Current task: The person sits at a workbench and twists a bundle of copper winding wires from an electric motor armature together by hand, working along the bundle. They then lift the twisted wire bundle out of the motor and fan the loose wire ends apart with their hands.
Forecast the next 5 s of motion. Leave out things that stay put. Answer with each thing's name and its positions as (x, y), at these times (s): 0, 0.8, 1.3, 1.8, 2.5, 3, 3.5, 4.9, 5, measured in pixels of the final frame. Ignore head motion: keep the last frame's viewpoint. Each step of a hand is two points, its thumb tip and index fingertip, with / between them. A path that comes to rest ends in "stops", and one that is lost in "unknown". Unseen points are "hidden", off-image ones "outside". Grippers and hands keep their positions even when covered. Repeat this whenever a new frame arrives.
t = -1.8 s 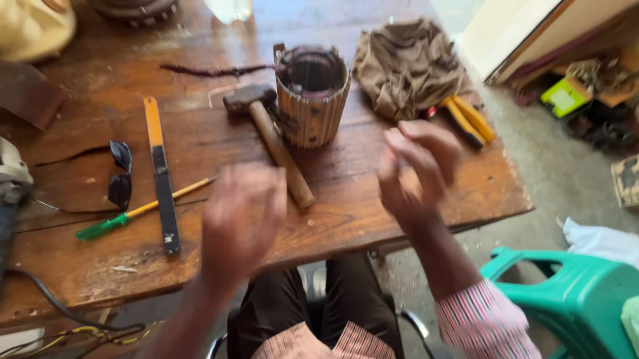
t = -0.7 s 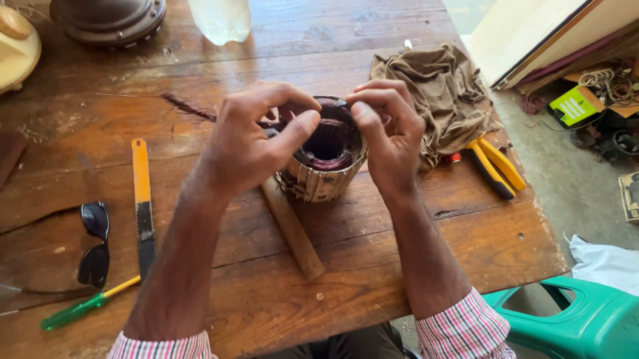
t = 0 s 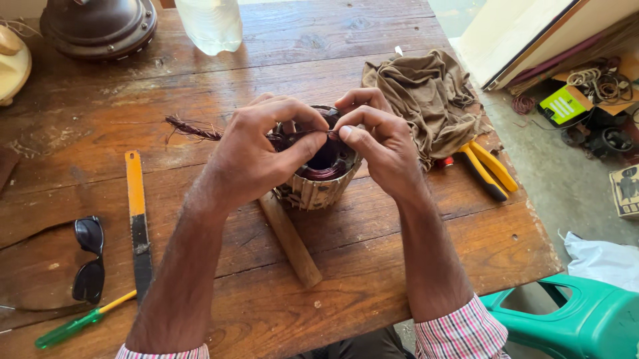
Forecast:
twisted copper wire bundle: (220, 137) (219, 138) (219, 136) (212, 133) (218, 136) (231, 140) (223, 144) (232, 148) (231, 146)
left hand: (321, 142)/(322, 129) (290, 96)/(287, 80) (210, 57)/(197, 52) (170, 107)/(141, 74) (247, 152)/(259, 129) (251, 121)/(257, 115) (246, 128)/(249, 130) (258, 129)/(244, 138) (255, 126)/(241, 131)
right hand: (343, 133)/(336, 134) (338, 127)/(327, 123) (327, 137)/(326, 141) (325, 137)/(325, 144) (324, 135)/(325, 144) stops

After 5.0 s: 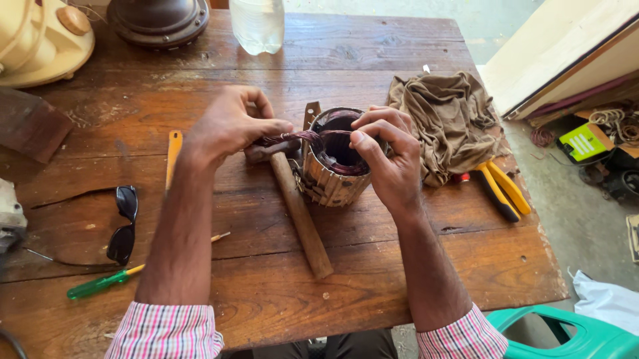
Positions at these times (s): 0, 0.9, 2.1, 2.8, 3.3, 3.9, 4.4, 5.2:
twisted copper wire bundle: (265, 140) (258, 140) (260, 134) (251, 143) (255, 135) (254, 139) (257, 143) (256, 145)
left hand: (289, 124)/(274, 127) (274, 169)/(283, 154) (264, 130)/(256, 119) (268, 168)/(284, 152) (280, 161)/(289, 132) (267, 125)/(260, 106) (264, 138)/(264, 137) (250, 163)/(265, 152)

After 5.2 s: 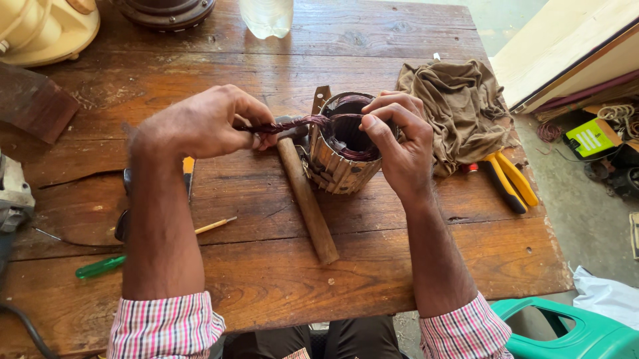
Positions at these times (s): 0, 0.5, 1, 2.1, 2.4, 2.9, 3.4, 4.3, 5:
twisted copper wire bundle: (266, 128) (264, 123) (265, 123) (263, 128) (259, 120) (253, 111) (249, 109) (260, 114) (264, 107)
left hand: (259, 146)/(273, 135) (268, 152)/(274, 121) (266, 119)/(245, 55) (252, 145)/(265, 139) (244, 135)/(269, 128) (242, 125)/(269, 118) (244, 126)/(262, 120) (263, 116)/(276, 89) (257, 96)/(256, 92)

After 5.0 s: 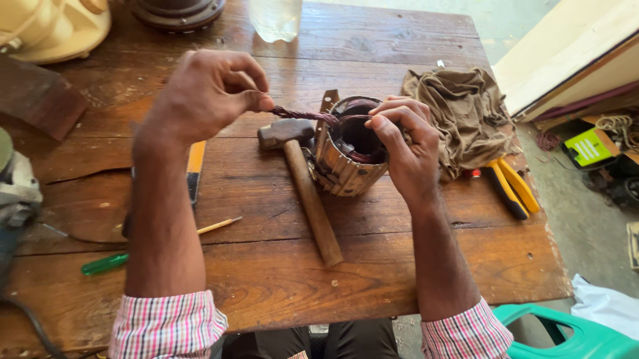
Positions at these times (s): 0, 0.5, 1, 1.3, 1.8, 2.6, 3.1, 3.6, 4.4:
twisted copper wire bundle: (274, 110) (273, 122) (271, 128) (263, 123) (258, 118) (257, 112) (278, 108) stops
left hand: (266, 99)/(265, 95) (266, 132)/(274, 118) (263, 156)/(270, 142) (277, 143)/(273, 136) (283, 143)/(272, 133) (308, 140)/(308, 106) (367, 132)/(366, 124) (374, 114)/(368, 112) (379, 117)/(374, 112)
right hand: (377, 118)/(370, 124) (377, 118)/(370, 125) (378, 118)/(371, 123) (377, 116)/(370, 122) (374, 116)/(369, 123) (372, 115)/(367, 120) (398, 124)/(388, 122) (391, 122)/(387, 127) (396, 127)/(384, 120)

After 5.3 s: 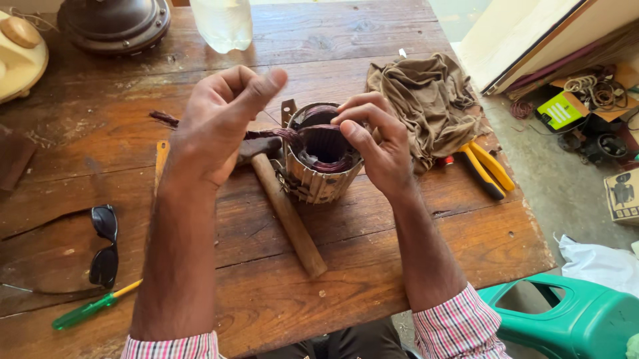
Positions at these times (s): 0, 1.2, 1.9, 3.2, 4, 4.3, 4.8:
left hand: (284, 80)/(268, 96) (335, 117)/(331, 115) (329, 103)/(328, 105) (281, 74)/(274, 28) (221, 126)/(169, 53) (195, 121)/(148, 69) (344, 110)/(347, 97)
right hand: (346, 122)/(337, 125) (354, 117)/(363, 105) (349, 123)/(353, 109) (354, 126)/(350, 112) (339, 129)/(332, 121) (371, 120)/(358, 107) (356, 127)/(349, 129)

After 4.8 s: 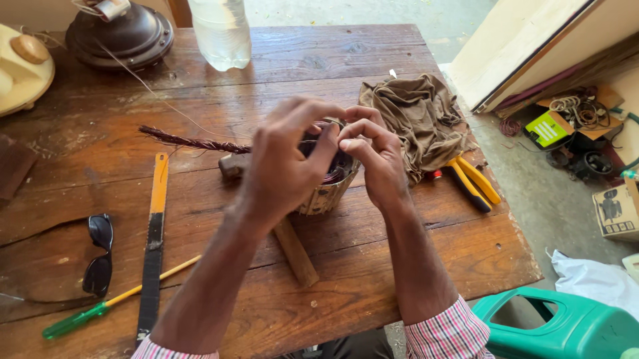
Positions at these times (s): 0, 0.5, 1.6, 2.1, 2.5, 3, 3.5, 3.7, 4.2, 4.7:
left hand: (335, 126)/(338, 115) (330, 139)/(337, 129) (332, 151)/(336, 140) (335, 148)/(339, 145) (334, 147)/(339, 145) (327, 128)/(332, 121) (319, 117)/(310, 116) (317, 118)/(306, 120) (335, 124)/(329, 119) (231, 78)/(212, 49)
right hand: (346, 143)/(341, 145) (345, 135)/(338, 138) (348, 146)/(347, 146) (355, 146)/(351, 144) (353, 149)/(348, 147) (337, 150)/(343, 143) (337, 149)/(339, 142) (331, 144)/(334, 138) (346, 138)/(351, 129) (340, 135)/(342, 130)

